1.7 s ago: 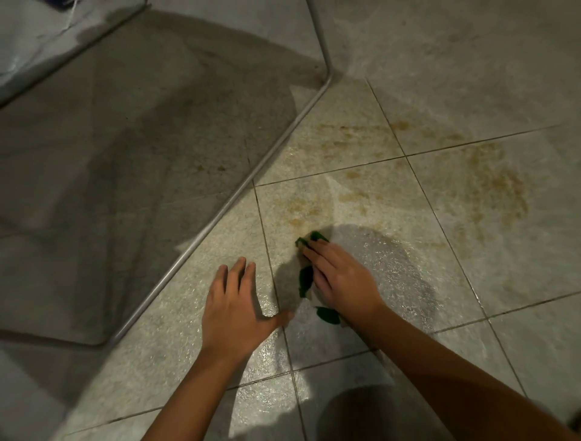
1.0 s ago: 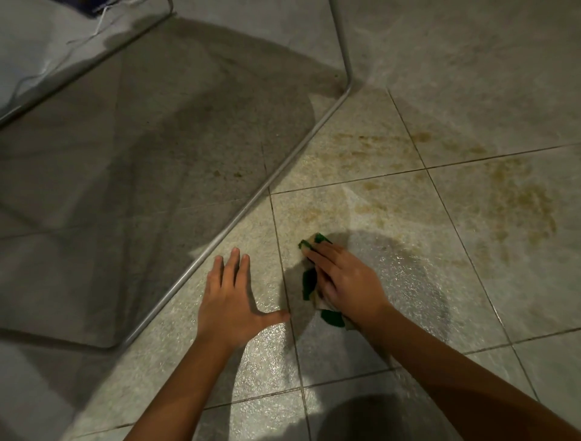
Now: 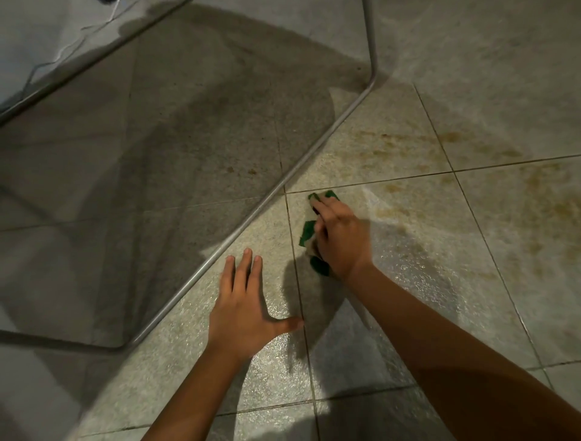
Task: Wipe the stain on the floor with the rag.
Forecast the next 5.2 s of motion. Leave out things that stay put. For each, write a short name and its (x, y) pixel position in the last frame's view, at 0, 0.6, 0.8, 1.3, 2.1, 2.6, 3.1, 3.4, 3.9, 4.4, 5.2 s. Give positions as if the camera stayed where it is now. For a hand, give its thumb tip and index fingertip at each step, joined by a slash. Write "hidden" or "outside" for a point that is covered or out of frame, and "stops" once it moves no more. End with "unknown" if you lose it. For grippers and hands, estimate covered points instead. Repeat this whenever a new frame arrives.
green and beige rag: (319, 234) (322, 237) (292, 245) (325, 249) (340, 280) (357, 259) (369, 261) (357, 289) (412, 299) (418, 291) (447, 314)
left hand: (306, 320)/(253, 248) (305, 319)/(254, 249) (299, 315)/(254, 248) (290, 343)/(242, 274) (324, 313)/(286, 237) (325, 312)/(286, 237) (324, 315)/(285, 238) (324, 314)/(284, 237) (326, 317)/(286, 237) (329, 311)/(297, 238) (374, 331)/(340, 252)
right hand: (317, 220)/(315, 196) (320, 223)/(315, 205) (291, 233)/(281, 218) (325, 238)/(322, 215) (343, 265)/(339, 245) (361, 246)/(359, 224) (373, 245)/(369, 226) (359, 274)/(358, 256) (414, 285)/(420, 264) (420, 278)/(424, 253) (453, 296)/(455, 274)

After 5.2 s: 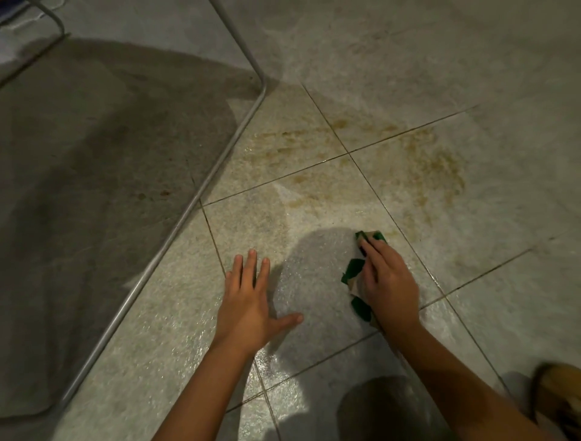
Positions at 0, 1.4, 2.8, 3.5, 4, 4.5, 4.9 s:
green and beige rag: (364, 275) (415, 293) (459, 286) (454, 280) (397, 270) (334, 247) (346, 237)
left hand: (305, 310)/(262, 247) (306, 309)/(263, 247) (328, 285)/(278, 228) (328, 285)/(278, 227) (330, 285)/(278, 228) (328, 284)/(277, 227) (316, 278)/(257, 233)
right hand: (364, 258)/(364, 240) (418, 275)/(416, 256) (471, 273)/(476, 256) (463, 262)/(474, 248) (401, 256)/(403, 237) (330, 244)/(328, 214) (341, 221)/(331, 206)

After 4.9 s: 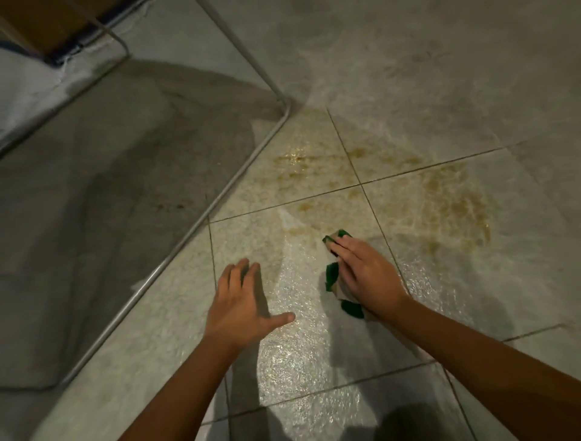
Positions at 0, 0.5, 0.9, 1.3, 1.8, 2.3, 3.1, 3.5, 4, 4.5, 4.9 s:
green and beige rag: (342, 275) (324, 267) (283, 249) (290, 260) (288, 226) (261, 226) (275, 216) (259, 228) (280, 224) (268, 204) (273, 233)
left hand: (299, 313)/(254, 256) (275, 316)/(228, 257) (268, 315)/(228, 257) (269, 315)/(228, 257) (272, 312)/(227, 257) (268, 315)/(228, 258) (264, 300)/(229, 254) (267, 268)/(226, 226) stops
right hand: (339, 257)/(331, 240) (319, 254)/(305, 241) (272, 245)/(277, 226) (283, 254)/(292, 236) (287, 216)/(285, 203) (266, 229)/(254, 210) (277, 216)/(268, 197) (258, 226)/(247, 210) (284, 228)/(270, 206) (272, 205)/(261, 187) (273, 231)/(262, 216)

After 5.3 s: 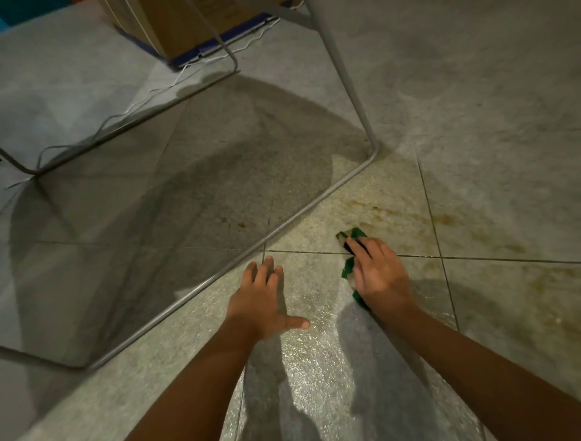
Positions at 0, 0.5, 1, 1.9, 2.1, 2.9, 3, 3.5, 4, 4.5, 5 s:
green and beige rag: (356, 265) (348, 276) (366, 314) (416, 342) (418, 367) (419, 374) (433, 372) (430, 410) outside outside (509, 410)
left hand: (312, 322)/(278, 259) (316, 320)/(296, 260) (344, 351)/(307, 272) (367, 374)/(336, 296) (380, 399)/(335, 306) (380, 400)/(335, 305) (381, 402)/(336, 306) (380, 401)/(336, 307) (426, 428)/(374, 323) (428, 429)/(375, 323) (426, 424)/(374, 322)
right hand: (357, 261)/(355, 243) (351, 287)/(344, 258) (364, 323)/(359, 290) (414, 337)/(408, 313) (420, 362)/(410, 335) (419, 377)/(407, 340) (433, 360)/(423, 334) (429, 414)/(416, 377) outside/(521, 408) outside/(467, 408) (513, 403)/(501, 374)

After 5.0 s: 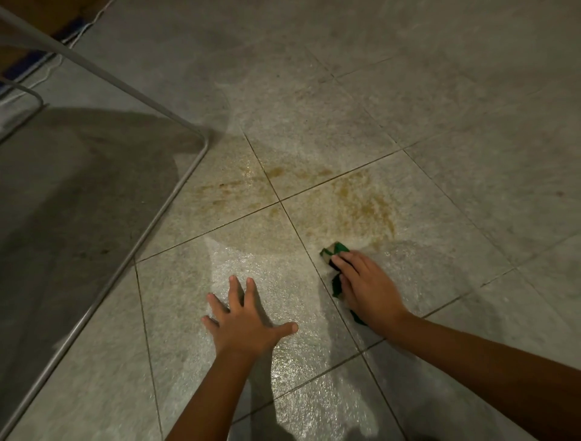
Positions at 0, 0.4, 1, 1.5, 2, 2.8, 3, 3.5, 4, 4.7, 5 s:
green and beige rag: (344, 280) (346, 289) (387, 263) (372, 275) (387, 272) (357, 276) (370, 253) (363, 254) (367, 261) (382, 263) (414, 252)
left hand: (298, 321)/(246, 273) (331, 312)/(316, 279) (327, 292)/(318, 268) (313, 293)/(304, 269) (305, 290)/(296, 267) (308, 301)/(253, 256) stops
right hand: (341, 274)/(336, 261) (348, 283)/(359, 268) (392, 229)/(395, 238) (373, 292)/(377, 298) (403, 275)/(393, 258) (347, 288)/(330, 267) (363, 262)/(347, 241) (355, 265)/(344, 248) (352, 268)/(340, 254) (362, 267)/(355, 251) (395, 248)/(394, 232)

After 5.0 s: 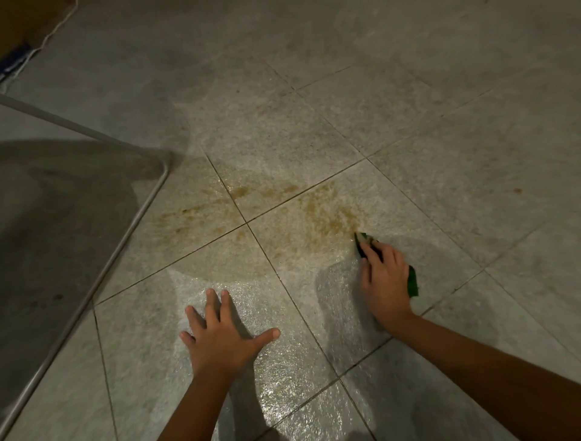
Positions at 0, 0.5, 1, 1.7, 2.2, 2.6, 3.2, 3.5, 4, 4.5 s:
green and beige rag: (385, 264) (364, 260) (333, 263) (301, 248) (279, 247) (249, 249) (222, 246) (230, 233) (209, 241) (184, 236)
left hand: (279, 328)/(220, 285) (256, 315)/(206, 280) (262, 309)/(202, 272) (260, 307)/(202, 273) (216, 304)/(169, 274) (188, 316)/(134, 279) (190, 313)/(132, 279) (189, 312)/(132, 279) (185, 308)/(132, 279) (176, 300)/(123, 270)
right hand: (366, 262)/(364, 244) (346, 260)/(340, 247) (317, 270)/(308, 257) (281, 253)/(277, 241) (264, 255)/(254, 243) (235, 263)/(222, 253) (205, 258)/(198, 252) (213, 238)/(209, 232) (192, 254)/(184, 247) (163, 247)/(161, 243)

